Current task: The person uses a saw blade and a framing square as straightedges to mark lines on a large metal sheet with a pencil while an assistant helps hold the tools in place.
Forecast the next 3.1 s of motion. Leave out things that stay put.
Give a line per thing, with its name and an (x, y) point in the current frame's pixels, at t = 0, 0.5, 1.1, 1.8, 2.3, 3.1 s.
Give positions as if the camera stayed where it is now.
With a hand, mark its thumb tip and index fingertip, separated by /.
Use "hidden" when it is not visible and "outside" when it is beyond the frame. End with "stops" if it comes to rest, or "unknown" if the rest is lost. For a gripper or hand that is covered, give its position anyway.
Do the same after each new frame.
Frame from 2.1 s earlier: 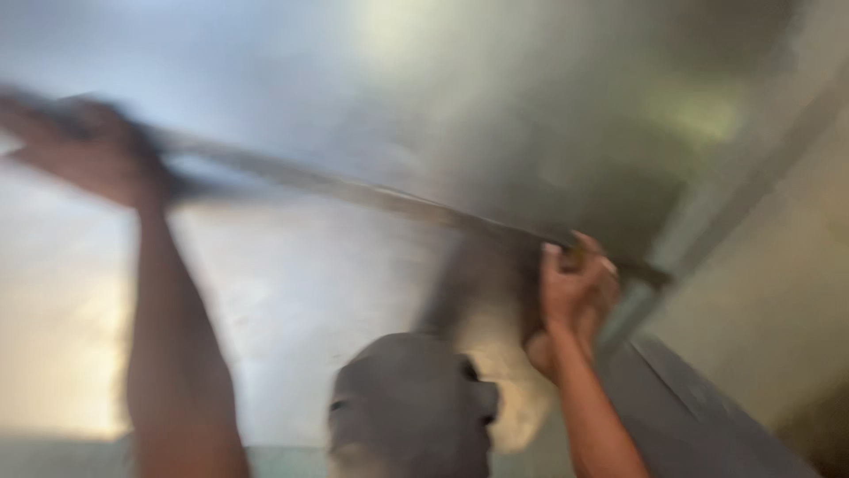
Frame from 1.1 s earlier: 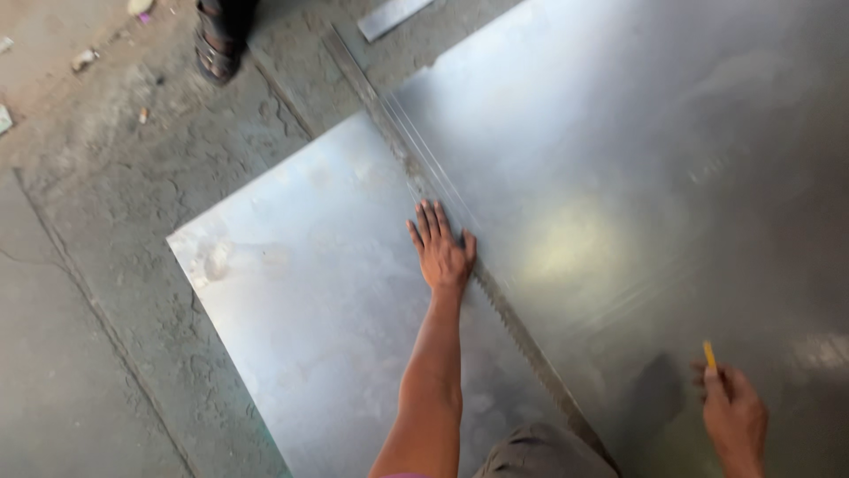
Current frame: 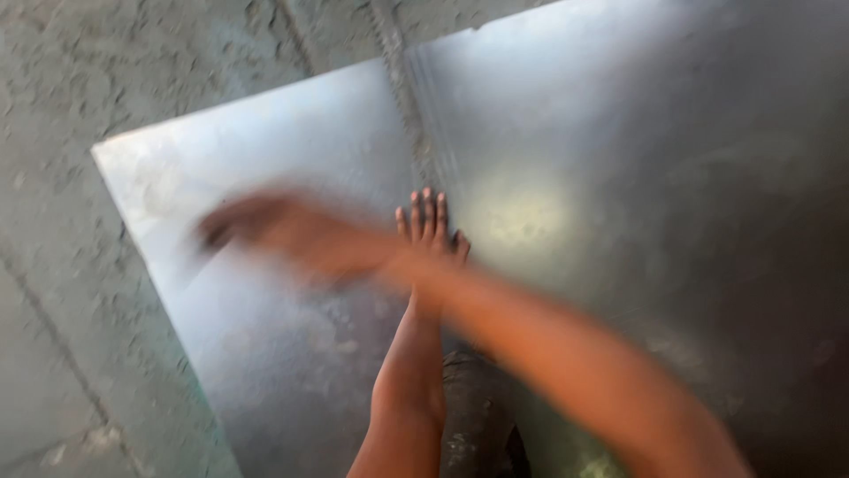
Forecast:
long toothed saw blade: (438, 226) (437, 204) (441, 222) (443, 220) (442, 218) (459, 269)
short yellow pencil: (487, 180) (456, 99) (428, 131) (443, 139) (453, 125) hidden
right hand: (227, 253)/(200, 240) (454, 110)/(462, 82) (437, 134)/(423, 98) (448, 151)/(456, 150) (458, 130)/(461, 115) (531, 453)/(525, 418)

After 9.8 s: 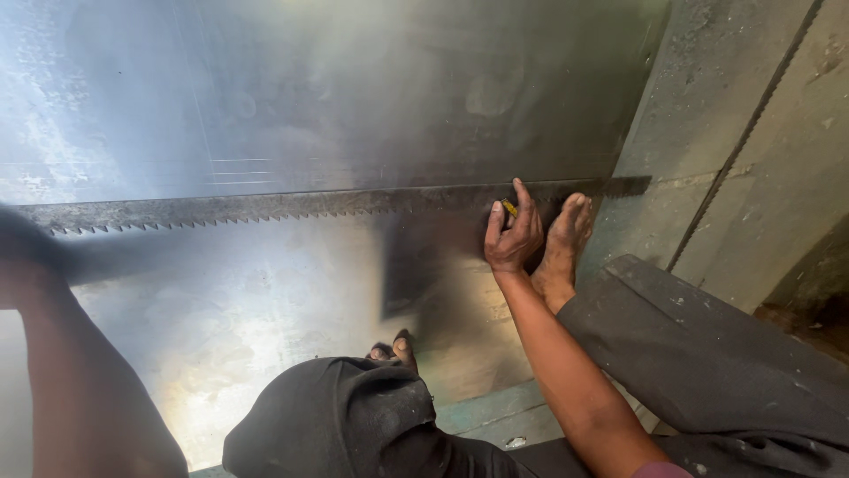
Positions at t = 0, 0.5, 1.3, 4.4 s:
long toothed saw blade: (225, 208) (207, 204) outside (207, 220)
short yellow pencil: (509, 207) (515, 205) outside (511, 212)
right hand: (499, 202)/(518, 180) (503, 198)/(523, 177) outside (500, 214)/(518, 190)

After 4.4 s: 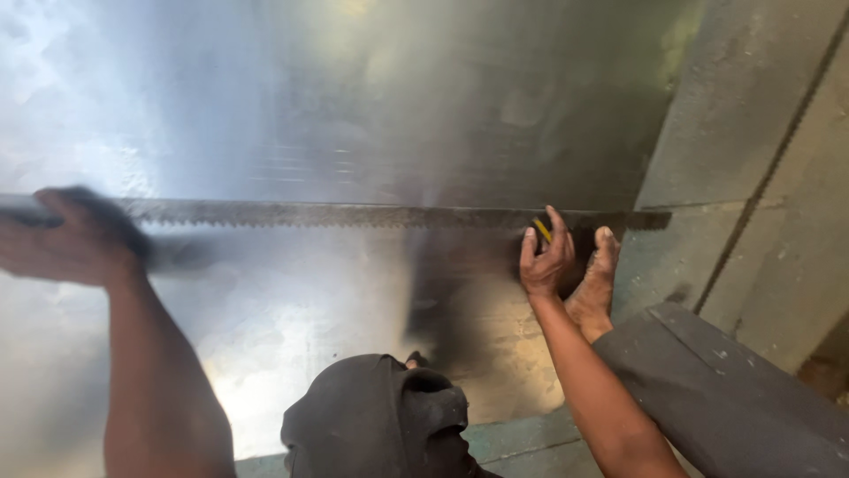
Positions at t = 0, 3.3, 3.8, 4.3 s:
long toothed saw blade: (252, 212) (148, 198) (64, 192) (87, 195)
left hand: (44, 196)/outside (42, 175)/outside (61, 168)/outside (64, 176)/outside
right hand: (531, 231)/(550, 209) (10, 62)/(23, 68) unknown

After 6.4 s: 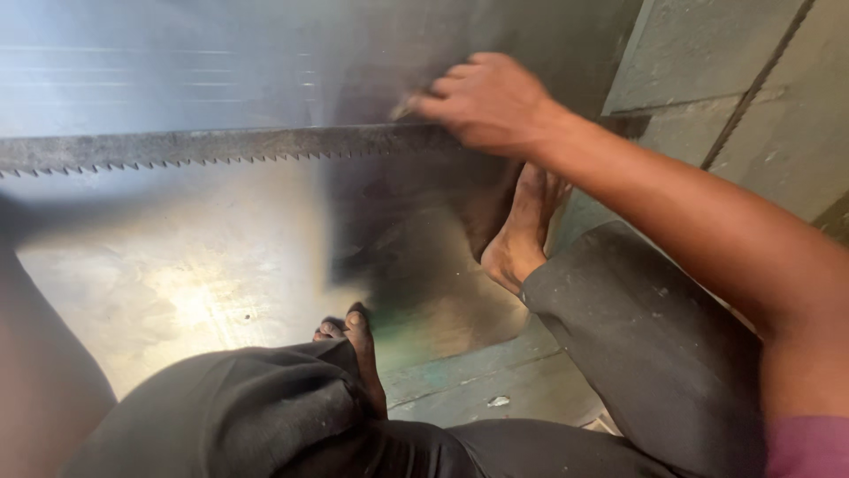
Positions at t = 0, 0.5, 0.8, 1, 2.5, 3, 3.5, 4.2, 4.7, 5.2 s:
long toothed saw blade: hidden hidden (184, 143) (170, 196) (193, 305) (224, 288) (227, 304) (171, 308) (236, 306) (201, 306)
short yellow pencil: (402, 109) (443, 137) (471, 157) (460, 206) (440, 287) (439, 284) (438, 294) (440, 288) (437, 299) (445, 296)
right hand: (472, 113)/(433, 102) (607, 124)/(607, 115) (455, 154)/(478, 114) (442, 200)/(470, 169) (428, 282)/(447, 261) (428, 278)/(446, 259) (426, 283)/(443, 263) (426, 280)/(444, 259) (428, 292)/(447, 273) (432, 284)/(448, 267)

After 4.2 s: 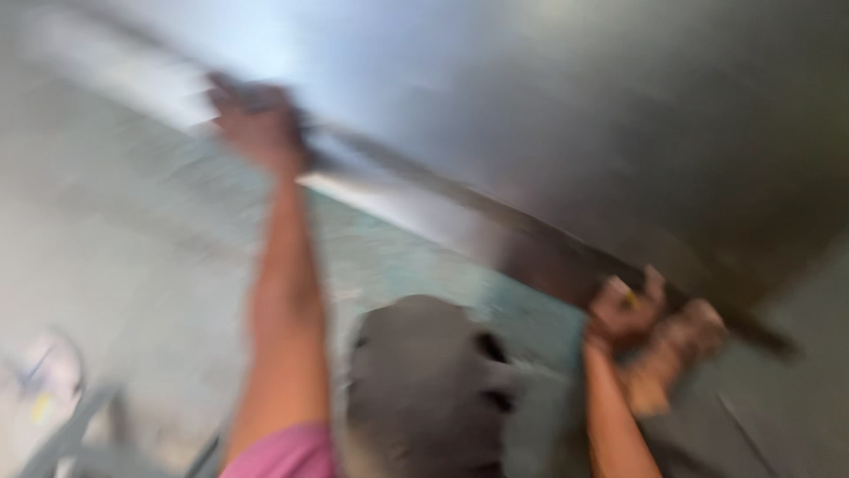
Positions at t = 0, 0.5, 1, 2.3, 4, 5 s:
long toothed saw blade: (385, 157) (434, 189) (404, 174) (283, 82) (426, 200) (422, 200)
short yellow pencil: (629, 299) (627, 305) (635, 309) hidden (641, 304) (636, 318)
right hand: (620, 280)/(650, 270) (619, 293)/(657, 280) (624, 289)/(656, 278) outside (623, 297)/(666, 282) (623, 300)/(655, 293)

